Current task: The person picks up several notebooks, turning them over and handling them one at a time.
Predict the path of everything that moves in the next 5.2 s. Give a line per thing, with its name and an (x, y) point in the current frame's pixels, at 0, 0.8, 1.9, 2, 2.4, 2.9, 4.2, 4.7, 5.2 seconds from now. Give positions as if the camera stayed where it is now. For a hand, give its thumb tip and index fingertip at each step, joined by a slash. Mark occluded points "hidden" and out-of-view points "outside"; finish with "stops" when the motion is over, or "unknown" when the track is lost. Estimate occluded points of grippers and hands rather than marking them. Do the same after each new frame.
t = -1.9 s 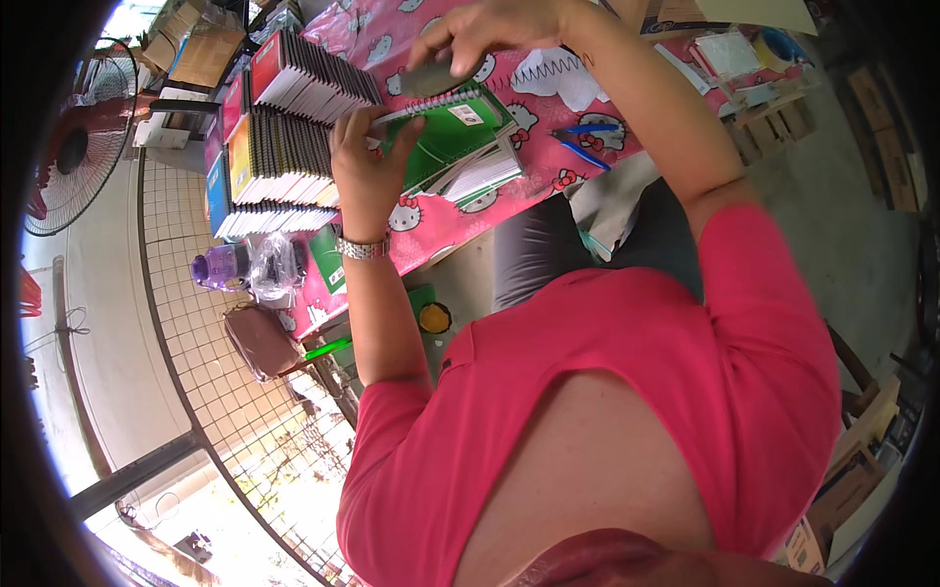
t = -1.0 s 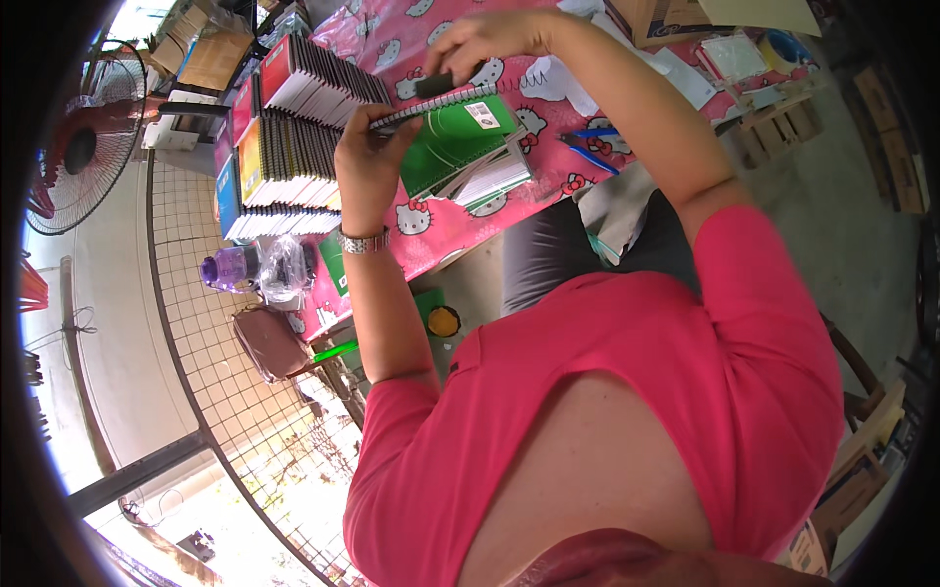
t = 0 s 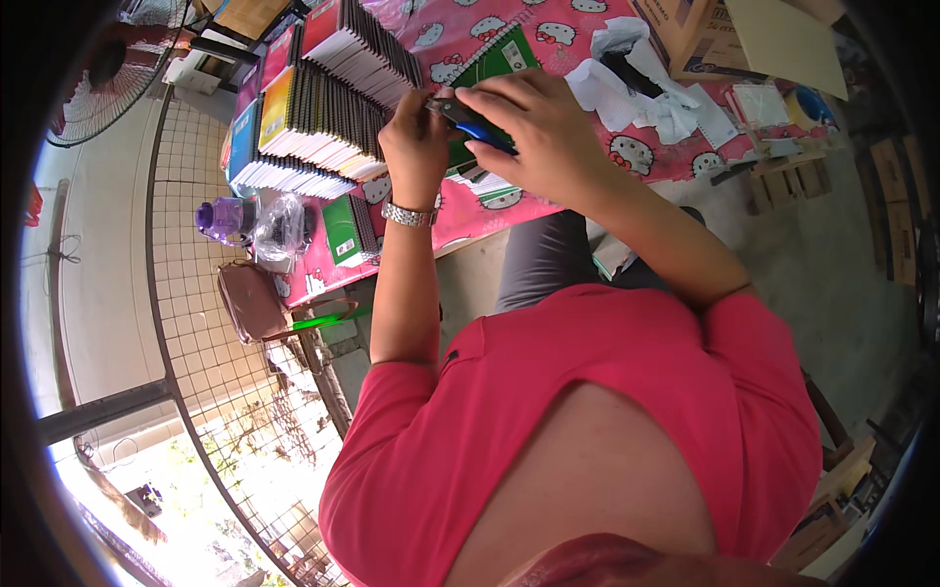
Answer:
green spiral notebook: (493, 66) (454, 76) (481, 123) (478, 121) (460, 122) stops
blue-handled pliers: (473, 125) (470, 133) (628, 144) stops
yellow notebook: hidden hidden (768, 98) (766, 101) (768, 104) (790, 119) (730, 230) (828, 298) (818, 466)
white lined punched pages: hidden hidden hidden hidden hidden hidden (712, 183) (734, 221) (741, 250)
left hand: (445, 99)/(438, 97) (417, 120)/(409, 105) (527, 101)/(527, 94) (526, 100)/(523, 91) (570, 102)/(571, 92) (579, 118)/(584, 111) (733, 201)/(736, 197) (742, 189)/(750, 198) (756, 228)/(762, 237)
right hand: (478, 145)/(465, 96) (465, 158)/(456, 134) (777, 104)/(784, 108) (771, 104)/(783, 105) (771, 108)/(787, 97) (800, 118)/(811, 106) (741, 226)/(743, 210) (832, 298)/(836, 276) (812, 472)/(820, 468)

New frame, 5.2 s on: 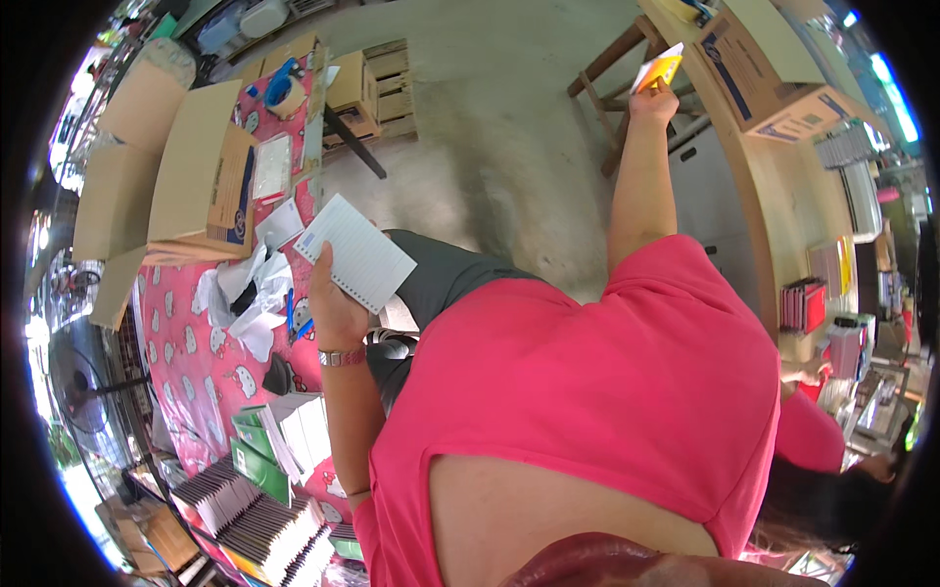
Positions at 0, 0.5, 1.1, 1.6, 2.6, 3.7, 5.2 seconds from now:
yellow notebook: (658, 69) (730, 139) (741, 166) (749, 170) (658, 100) (297, 109) (246, 143)
white lined punched pages: (355, 252) (369, 243) (370, 245) (376, 245) (350, 259) (311, 335) (326, 348)
left hand: (328, 243)/(348, 220) (335, 229)/(362, 208) (337, 231)/(361, 208) (344, 231)/(371, 208) (327, 262)/(340, 224) (302, 339)/(314, 310) (310, 349)/(328, 332)
right hand: (664, 77)/(660, 65) (735, 159)/(736, 152) (745, 193)/(742, 187) (743, 184)/(745, 178) (661, 108)/(660, 96) (300, 96)/(293, 81) (252, 143)/(255, 136)

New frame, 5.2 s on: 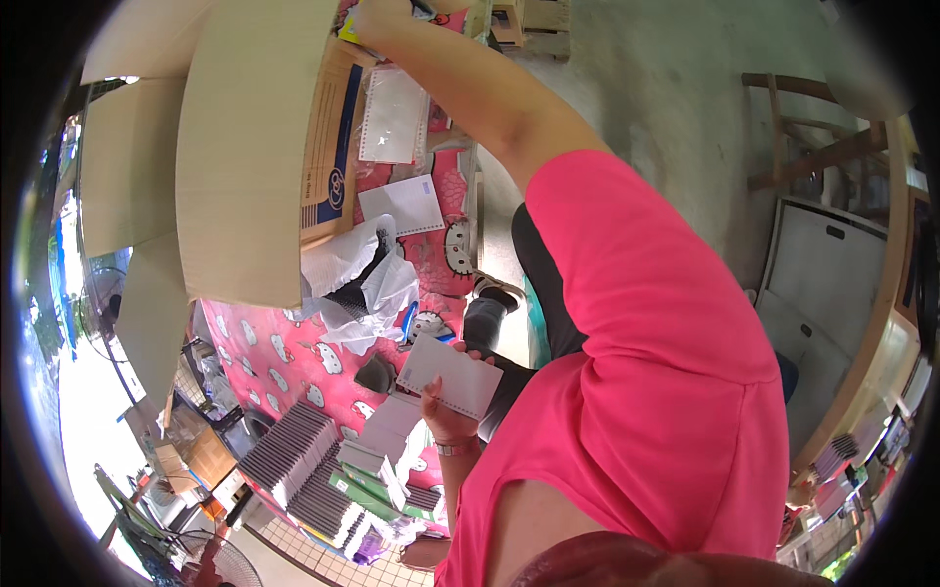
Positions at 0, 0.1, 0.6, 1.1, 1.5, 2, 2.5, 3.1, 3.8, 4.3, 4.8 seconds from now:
yellow notebook: (350, 28) (367, 2) (371, 12) (375, 23) (375, 23) hidden hidden hidden hidden hidden hidden
white lined punched pages: (449, 377) (445, 368) (440, 376) (437, 373) (445, 375) (440, 380) (458, 400) (452, 370) (454, 375) (455, 353) (447, 317)
single white punched sheet: (402, 207) (402, 207) (402, 207) (402, 207) (402, 207) (402, 207) (402, 207) (402, 207) (402, 207) (402, 207) (410, 180)
left hand: (432, 383)/(450, 347) (429, 371)/(449, 336) (424, 381)/(439, 346) (420, 378)/(434, 341) (430, 385)/(438, 342) (427, 393)/(434, 342) (441, 423)/(450, 383) (434, 382)/(450, 338) (435, 385)/(447, 338) (444, 362)/(455, 315) (436, 324)/(441, 291)
right hand: (360, 30)/(366, 19) outside (346, 11)/(352, 6) outside outside (417, 216)/(413, 202) (394, 32)/(385, 12) (416, 95)/(440, 52) outside (428, 237)/(422, 228) (429, 185)/(426, 146)

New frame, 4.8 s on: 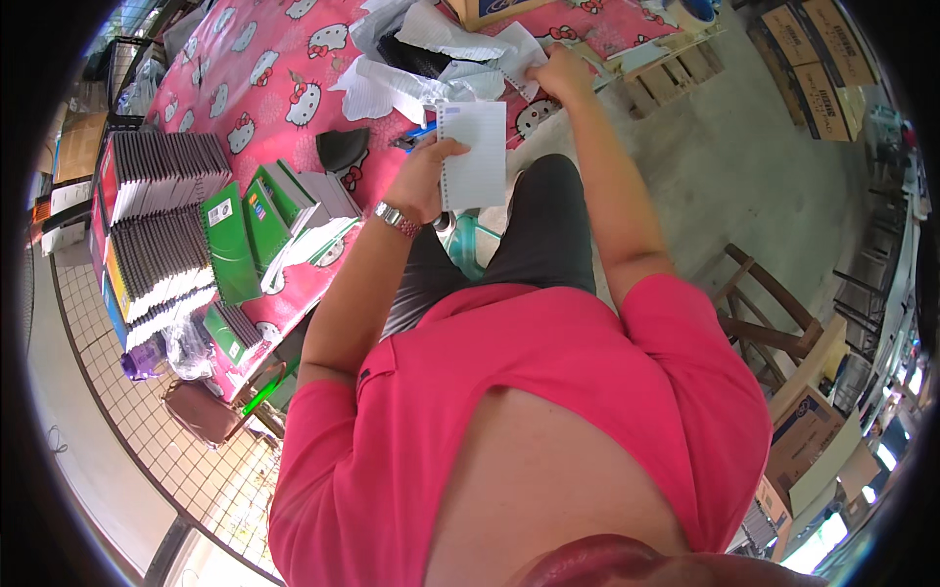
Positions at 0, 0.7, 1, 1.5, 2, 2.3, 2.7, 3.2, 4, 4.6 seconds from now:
green spiral notebook: (231, 244) (231, 244) (231, 244) (231, 244) (231, 244) (234, 225) (245, 241) (214, 253) (274, 287) hidden
blue-handled pliers: (417, 136) (417, 136) (417, 136) (417, 136) (417, 136) (417, 136) (417, 136) (418, 156) (403, 178) (403, 178)
white lined punched pages: (472, 154) (493, 186) (498, 141) (562, 35) (497, 53) stops
single white punched sheet: (520, 59) (504, 116) (505, 127) (562, 35) hidden hidden hidden hidden hidden hidden
left hand: (467, 148)/(483, 134) (442, 96)/(508, 112) (495, 126)/(507, 106) (463, 172)/(466, 156) (233, 275)/(212, 264) (289, 251)/(253, 226) (238, 283)/(221, 276) (206, 290)/(201, 289) (274, 315)/(257, 311) (273, 253)/(261, 238)
right hand: (525, 75)/(546, 55) (534, 103)/(500, 106) (549, 101)/(515, 79) (592, 28)/(594, 23) (513, 15)/(510, 5) (415, 48)/(417, 33) (382, 101)/(386, 86) (439, 157)/(427, 126) (416, 110)/(418, 97) (416, 16)/(418, 8)

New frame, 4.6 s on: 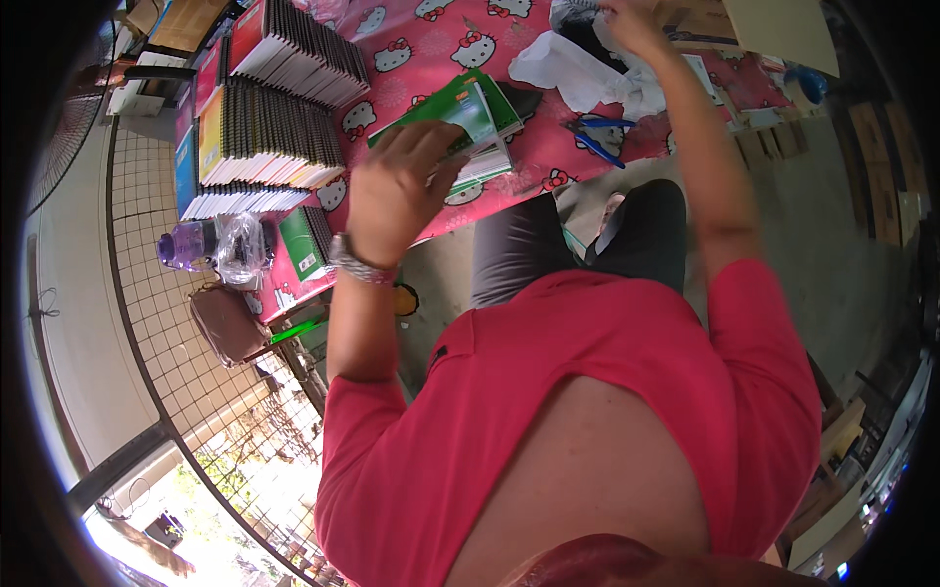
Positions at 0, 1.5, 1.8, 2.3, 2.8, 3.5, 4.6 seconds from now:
green spiral notebook: (448, 120) (448, 104) (450, 99) (445, 108) (447, 108) (455, 111) (468, 100)
white lined punched pages: (701, 81) (701, 81) (701, 81) (701, 81) (693, 72) (680, 73) (680, 73)
left hand: (452, 153)/(449, 133) (414, 119)/(490, 96) (412, 113)/(493, 96) (411, 119)/(487, 101) (402, 107)/(444, 44) (421, 109)/(426, 89) (464, 109)/(456, 84)
right hand: (595, 17)/(595, 11) (503, 82)/(464, 60) (489, 88)/(464, 73) (482, 77)/(485, 75) (727, 79)/(731, 81) (509, 103)/(504, 52) (492, 81)/(465, 62)

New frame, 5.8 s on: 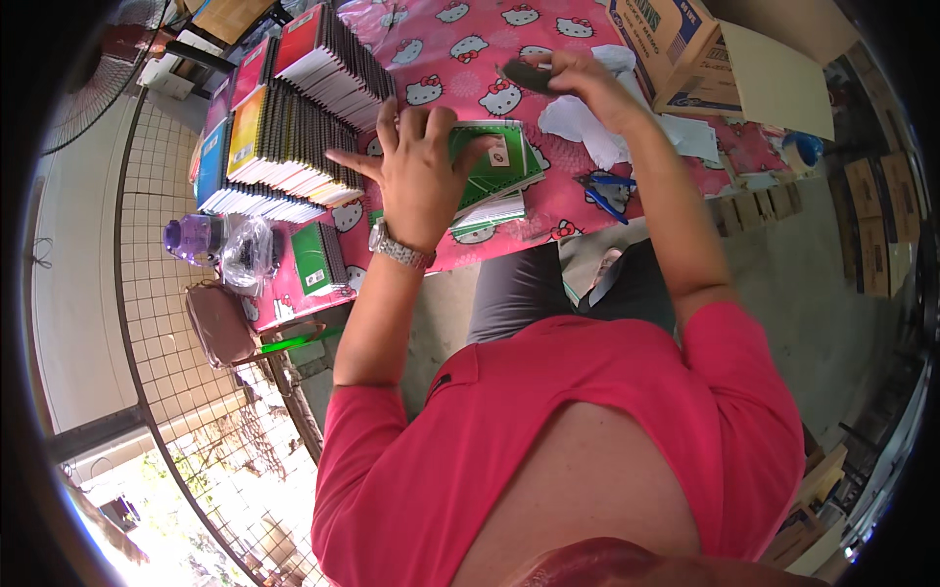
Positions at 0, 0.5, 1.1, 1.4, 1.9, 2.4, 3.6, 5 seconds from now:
green spiral notebook: (477, 151) (473, 165) (471, 159) (466, 160) (468, 158) (471, 147) (395, 235) (395, 235)
green unbound notebook: (507, 176) (507, 176) (507, 176) (507, 176) (507, 176) (507, 176) (507, 176) (494, 161)
blue-handled pliers: (602, 189) (602, 189) (602, 189) (602, 189) (601, 196) (480, 206) (581, 197) (581, 197)
dark rubber pad: (530, 76) (541, 102) (497, 89) (467, 107) (546, 152) stops
left hand: (486, 142)/(449, 122) (475, 157)/(438, 142) (449, 153)/(431, 144) (440, 151)/(424, 138) (428, 150)/(415, 138) (433, 153)/(423, 142) (369, 198)/(363, 179) (483, 153)/(473, 140)
right hand: (549, 80)/(537, 74) (568, 94)/(544, 95) (528, 89)/(477, 86) (498, 98)/(473, 97) (605, 214)/(607, 180) (515, 230)/(498, 164) (600, 120)/(604, 107) (530, 138)/(508, 122)

